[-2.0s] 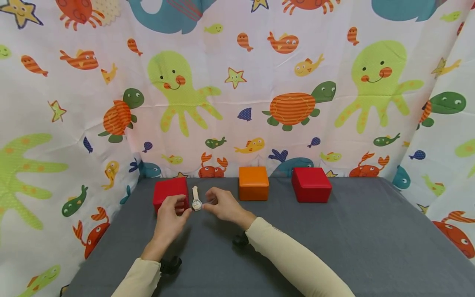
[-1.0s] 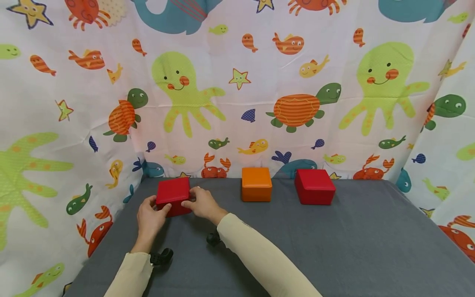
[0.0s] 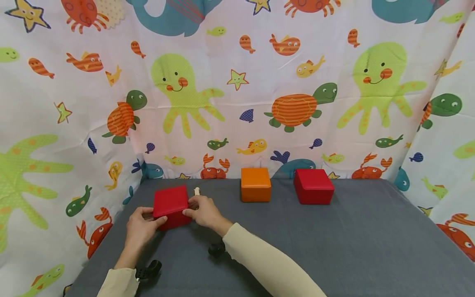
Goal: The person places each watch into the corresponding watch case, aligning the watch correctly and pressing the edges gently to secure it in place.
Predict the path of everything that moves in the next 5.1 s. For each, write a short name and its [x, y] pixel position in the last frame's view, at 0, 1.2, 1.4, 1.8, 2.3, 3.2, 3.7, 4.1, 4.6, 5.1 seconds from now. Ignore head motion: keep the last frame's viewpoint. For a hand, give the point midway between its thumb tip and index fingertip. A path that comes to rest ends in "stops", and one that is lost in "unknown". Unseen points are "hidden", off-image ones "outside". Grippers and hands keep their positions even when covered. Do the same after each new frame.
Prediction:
red watch case: [171, 207] [190, 221] [198, 221] [213, 221] [236, 220] [257, 216] stops
left hand: [162, 212] [181, 223] [188, 223] [204, 224] [225, 221] [247, 219] [248, 222] [248, 223] unknown
right hand: [188, 207] [207, 218] [215, 219] [229, 219] [250, 217] [271, 214] [268, 214] [269, 212] [266, 217] [264, 222]

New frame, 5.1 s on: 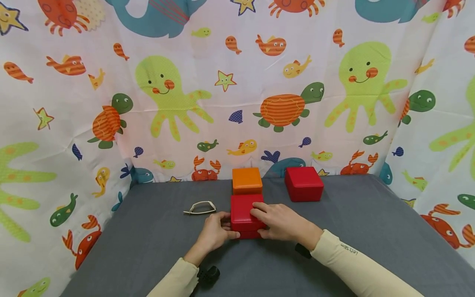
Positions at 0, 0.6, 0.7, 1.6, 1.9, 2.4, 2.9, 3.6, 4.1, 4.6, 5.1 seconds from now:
cream-strap wristwatch: [201, 207] [201, 207] [201, 207] [201, 207] [201, 207] [201, 207] [201, 207] [201, 207] [210, 206] stops
left hand: [239, 223] [238, 223] [238, 223] [239, 217] [238, 221] [239, 226] [240, 226] [228, 215] [216, 206] stops
right hand: [256, 223] [258, 225] [258, 225] [258, 219] [256, 217] [256, 200] [258, 180] [269, 184] [262, 210] [252, 221] [251, 221]

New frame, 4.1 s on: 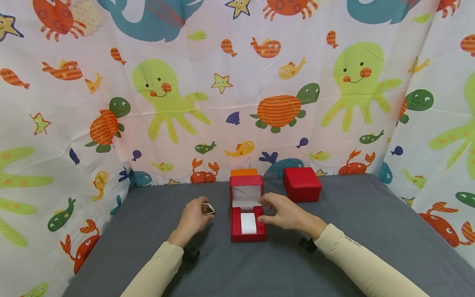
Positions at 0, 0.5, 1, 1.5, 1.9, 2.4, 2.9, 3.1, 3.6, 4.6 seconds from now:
cream-strap wristwatch: [208, 208] [209, 208] [209, 206] [210, 206] [211, 203] [213, 197] [216, 192] [221, 191] [228, 192] [238, 203]
white watch cushion: [248, 223] [247, 223] [247, 223] [247, 221] [247, 221] [247, 221] [245, 219] [243, 213] [244, 207] [254, 203]
left hand: [214, 208] [214, 207] [215, 206] [214, 206] [214, 201] [217, 195] [221, 189] [226, 190] [233, 192] [244, 205]
right hand: [260, 211] [250, 223] [249, 223] [247, 220] [247, 219] [246, 219] [247, 215] [246, 208] [249, 197] [256, 192]

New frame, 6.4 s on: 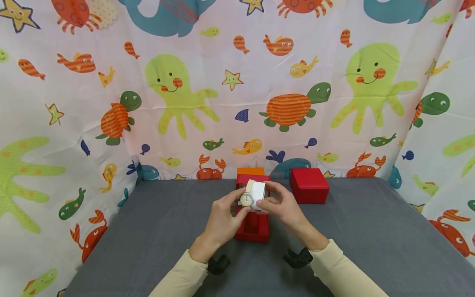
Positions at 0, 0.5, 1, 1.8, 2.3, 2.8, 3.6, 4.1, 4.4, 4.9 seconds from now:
cream-strap wristwatch: [246, 199] [249, 199] [249, 203] [250, 208] [250, 213] [249, 210] stops
white watch cushion: [258, 196] [256, 196] [254, 200] [253, 203] [252, 209] [252, 206] [251, 207] stops
left hand: [251, 200] [251, 199] [247, 196] [248, 201] [250, 205] [248, 205] [251, 206] [255, 204] stops
right hand: [262, 191] [262, 194] [261, 197] [259, 201] [259, 204] [258, 203] [257, 205] stops

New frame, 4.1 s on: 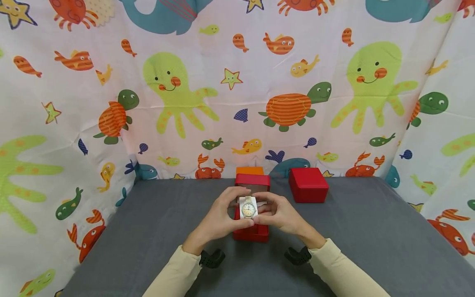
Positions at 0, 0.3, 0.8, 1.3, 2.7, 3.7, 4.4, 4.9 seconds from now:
cream-strap wristwatch: [248, 210] [248, 210] [248, 210] [247, 210] [251, 216] stops
white watch cushion: [248, 208] [248, 209] [248, 210] [248, 213] [251, 219] stops
left hand: [254, 206] [255, 210] [254, 208] [253, 208] [252, 216] [242, 220] stops
right hand: [255, 206] [254, 208] [254, 208] [254, 210] [256, 220] [264, 177] [261, 189] [261, 212]

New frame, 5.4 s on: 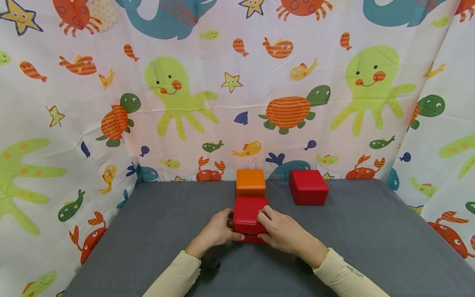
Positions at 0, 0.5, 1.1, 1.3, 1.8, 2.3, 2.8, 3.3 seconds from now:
red watch case: [251, 219] [251, 220] [251, 220] [250, 220] [229, 221] [207, 211] [201, 199] [200, 192]
left hand: [243, 223] [243, 224] [240, 220] [239, 220] [220, 221] [199, 210] [194, 199] [193, 193]
right hand: [260, 230] [259, 230] [265, 219] [263, 218] [244, 218] [222, 208] [216, 197] [213, 190]

